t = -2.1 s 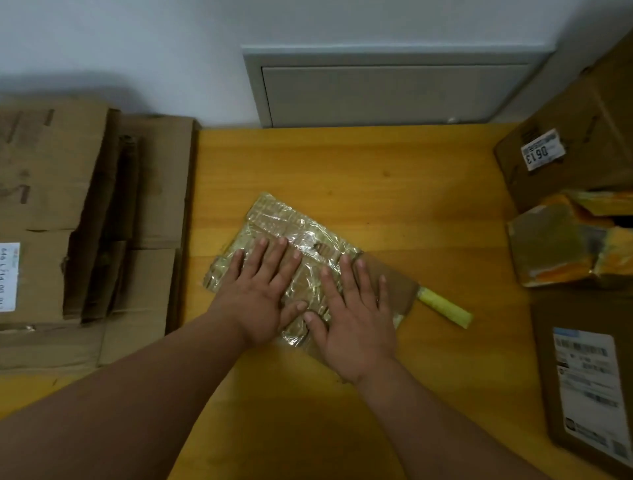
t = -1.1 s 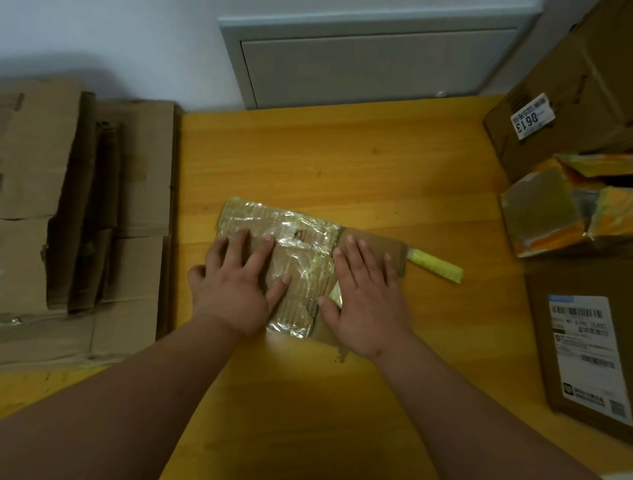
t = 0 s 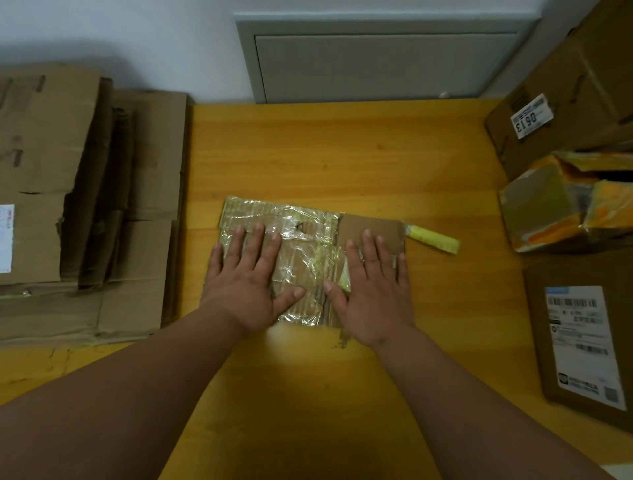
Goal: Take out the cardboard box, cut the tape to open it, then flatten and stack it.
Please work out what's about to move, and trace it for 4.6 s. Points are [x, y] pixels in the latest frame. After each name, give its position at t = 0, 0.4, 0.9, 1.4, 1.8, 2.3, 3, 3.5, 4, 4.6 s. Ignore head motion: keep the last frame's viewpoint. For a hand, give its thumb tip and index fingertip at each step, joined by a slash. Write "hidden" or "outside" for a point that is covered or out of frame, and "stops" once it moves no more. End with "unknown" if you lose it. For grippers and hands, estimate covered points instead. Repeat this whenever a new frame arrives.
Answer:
flattened cardboard box covered in yellowish tape: [309, 265] [299, 256] [296, 251] [279, 221] [190, 184] outside [22, 171] [6, 163] outside outside
small brown box with white label and green-printed tape: [584, 341] [584, 341] [584, 341] [584, 341] [584, 341] [584, 341] [584, 341] [584, 341] [584, 341] outside
left hand: [301, 284]/[274, 227] [281, 256]/[277, 220] [299, 291]/[270, 221] [245, 247]/[195, 217] [118, 209]/[85, 171] outside [21, 242]/outside [7, 233]/outside [193, 195]/[201, 110] [591, 243]/outside
right hand: [329, 278]/[352, 238] [319, 289]/[339, 255] [327, 244]/[348, 235] [325, 218]/[340, 208] [238, 199]/[238, 194] outside/[23, 111] outside/[31, 173] outside/[20, 169] [286, 232]/[302, 189] outside

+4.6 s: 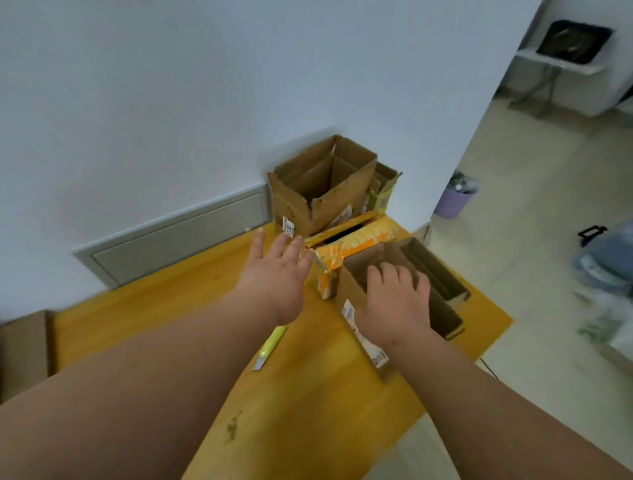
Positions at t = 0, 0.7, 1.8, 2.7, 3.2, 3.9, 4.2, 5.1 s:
small brown box with white label and green-printed tape: [386, 307] [407, 329] [43, 454] [101, 364] [110, 327] [82, 293] [79, 295] [106, 306]
yellow utility knife: [269, 347] [269, 347] [269, 347] [275, 332] [268, 356] [207, 305] [191, 290] [173, 278]
left hand: [300, 286]/[315, 241] [345, 289]/[351, 249] [64, 420]/[43, 372] [136, 383]/[120, 338] [102, 315]/[105, 289] [136, 323]/[83, 259] [134, 324]/[88, 270] [135, 344]/[102, 283]
right hand: [358, 300]/[366, 269] [405, 304]/[401, 310] [165, 371]/[178, 334] [256, 358]/[250, 344] [271, 349]/[262, 346] [207, 302]/[206, 311] [192, 286]/[184, 286] [178, 278]/[167, 280]

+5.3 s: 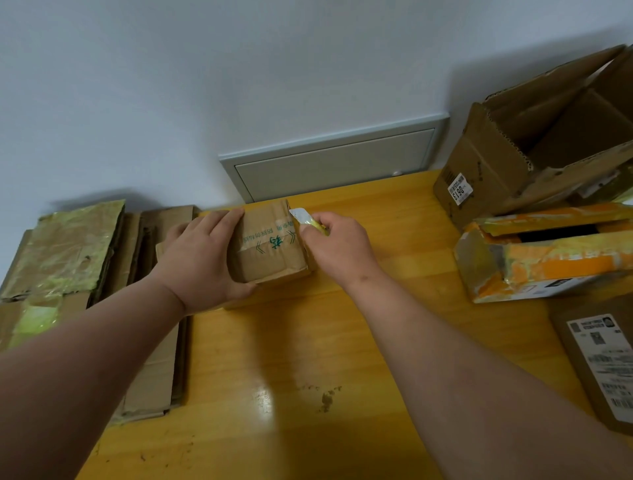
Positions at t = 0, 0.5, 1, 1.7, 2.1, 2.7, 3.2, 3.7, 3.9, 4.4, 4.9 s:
small brown box with white label and green-printed tape: [241, 253] [243, 254] [235, 256] [235, 259] [235, 258] [243, 263] [244, 261] [237, 268] [217, 259] [233, 267] [249, 269]
yellow utility knife: [311, 223] [314, 231] [317, 244] [313, 233] [311, 229] [327, 244] [326, 281] [324, 253] [325, 252] [275, 256] [314, 299]
left hand: [258, 288]/[240, 209] [258, 287]/[240, 210] [290, 284]/[263, 199] [289, 283]/[264, 205] [288, 281]/[263, 205] [293, 291]/[278, 212] [290, 289]/[277, 210] [264, 279]/[243, 203] [241, 255]/[199, 192] [221, 289]/[213, 229] [241, 308]/[222, 273]
right hand: [308, 223]/[299, 224] [305, 232]/[304, 226] [311, 244]/[309, 241] [303, 232]/[303, 229] [300, 228]/[299, 224] [316, 247]/[314, 249] [308, 282]/[309, 279] [317, 253]/[319, 247] [317, 249]/[320, 249] [277, 270]/[279, 249] [323, 294]/[322, 280]

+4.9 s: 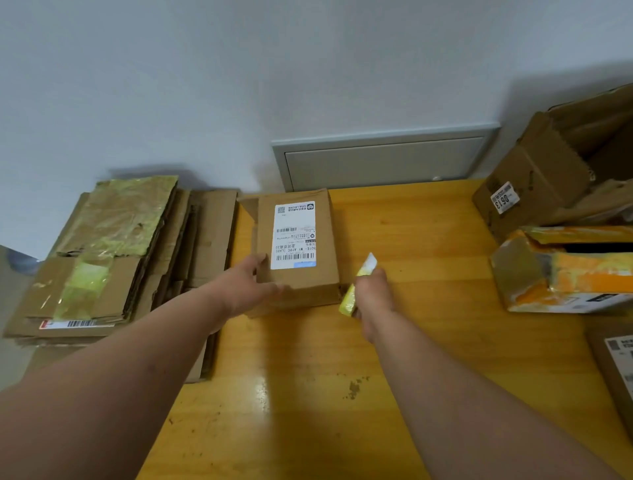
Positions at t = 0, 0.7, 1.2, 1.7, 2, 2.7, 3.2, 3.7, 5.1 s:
small brown box with white label and green-printed tape: [294, 251] [297, 250] [294, 248] [313, 246] [319, 254] [321, 252] [320, 253] [305, 259] [312, 301]
yellow utility knife: [357, 285] [337, 223] [350, 205] [388, 236] [395, 249] [394, 246] [391, 274] [404, 246] [320, 230]
left hand: [284, 286]/[265, 253] [286, 291]/[275, 286] [287, 282]/[291, 219] [339, 283]/[339, 208] [348, 296]/[360, 205] [359, 292]/[359, 209] [359, 292]/[357, 202] [312, 288]/[302, 200] [292, 274]/[265, 231]
right hand: [361, 284]/[359, 271] [335, 213]/[329, 210] [346, 208]/[340, 207] [387, 242]/[381, 232] [395, 255]/[395, 243] [391, 251]/[394, 248] [386, 278]/[385, 272] [395, 248]/[398, 242] [327, 233]/[322, 224]

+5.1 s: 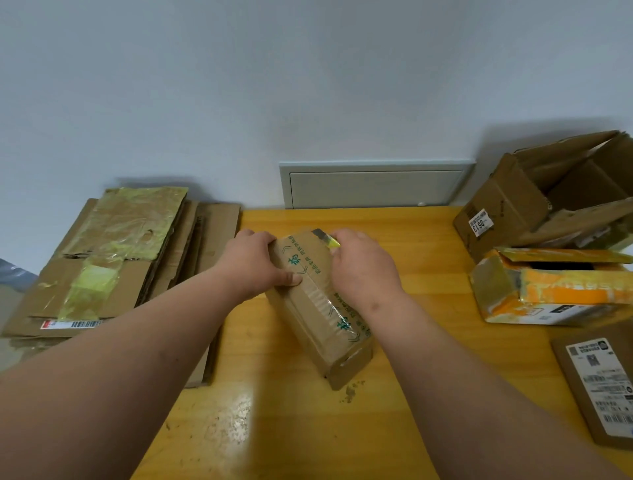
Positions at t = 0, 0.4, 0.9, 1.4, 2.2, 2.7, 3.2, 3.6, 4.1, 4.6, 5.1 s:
small brown box with white label and green-printed tape: [318, 305] [322, 301] [315, 287] [316, 289] [318, 296] [315, 296] [307, 281] [311, 285] [312, 291] [308, 288] [307, 286]
yellow utility knife: [328, 240] [309, 242] [312, 234] [309, 239] [311, 270] [317, 281] [336, 266] [297, 238] [305, 261] [321, 281] [354, 279]
left hand: [302, 279]/[276, 241] [297, 257]/[287, 238] [291, 237]/[287, 233] [289, 235]/[290, 239] [277, 247]/[280, 251] [269, 249]/[273, 252] [261, 238]/[265, 242] [274, 235]/[279, 241] [270, 242]/[273, 248] [258, 245]/[262, 250] [256, 250]/[258, 249]
right hand: [335, 244]/[330, 236] [310, 243]/[304, 235] [318, 234]/[311, 233] [314, 238]/[312, 249] [318, 266]/[320, 278] [329, 278]/[329, 287] [336, 269]/[334, 272] [305, 237]/[296, 237] [310, 257]/[306, 263] [332, 278]/[324, 284] [363, 281]/[353, 277]

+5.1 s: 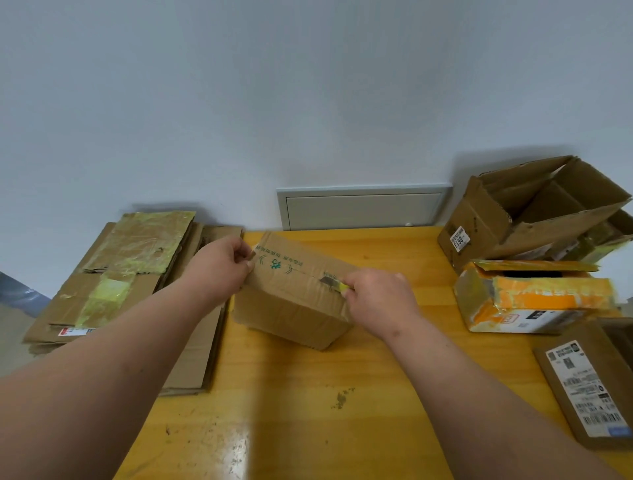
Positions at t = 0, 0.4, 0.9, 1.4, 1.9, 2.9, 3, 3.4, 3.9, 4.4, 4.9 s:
small brown box with white label and green-printed tape: [297, 291] [290, 301] [279, 306] [279, 304] [273, 305] [279, 305] [280, 305] [282, 305] [284, 304] stops
yellow utility knife: [338, 285] [329, 285] [315, 276] [314, 266] [283, 277] [307, 285] [310, 285] [324, 284] [362, 283] [352, 283] [350, 288]
left hand: [252, 260]/[254, 258] [272, 318]/[263, 256] [284, 328]/[273, 252] [286, 321]/[276, 256] [281, 324]/[271, 253] [285, 326]/[277, 253] [285, 326]/[278, 253] [287, 326]/[280, 253] [287, 326]/[281, 256] [293, 314]/[287, 255] [294, 313]/[288, 252]
right hand: [346, 286]/[338, 283] [337, 280]/[326, 273] [323, 274]/[311, 272] [328, 261]/[312, 257] [298, 270]/[276, 264] [320, 278]/[297, 273] [321, 278]/[298, 271] [335, 276]/[311, 271] [378, 272]/[353, 272] [358, 286]/[353, 277] [354, 289]/[350, 284]

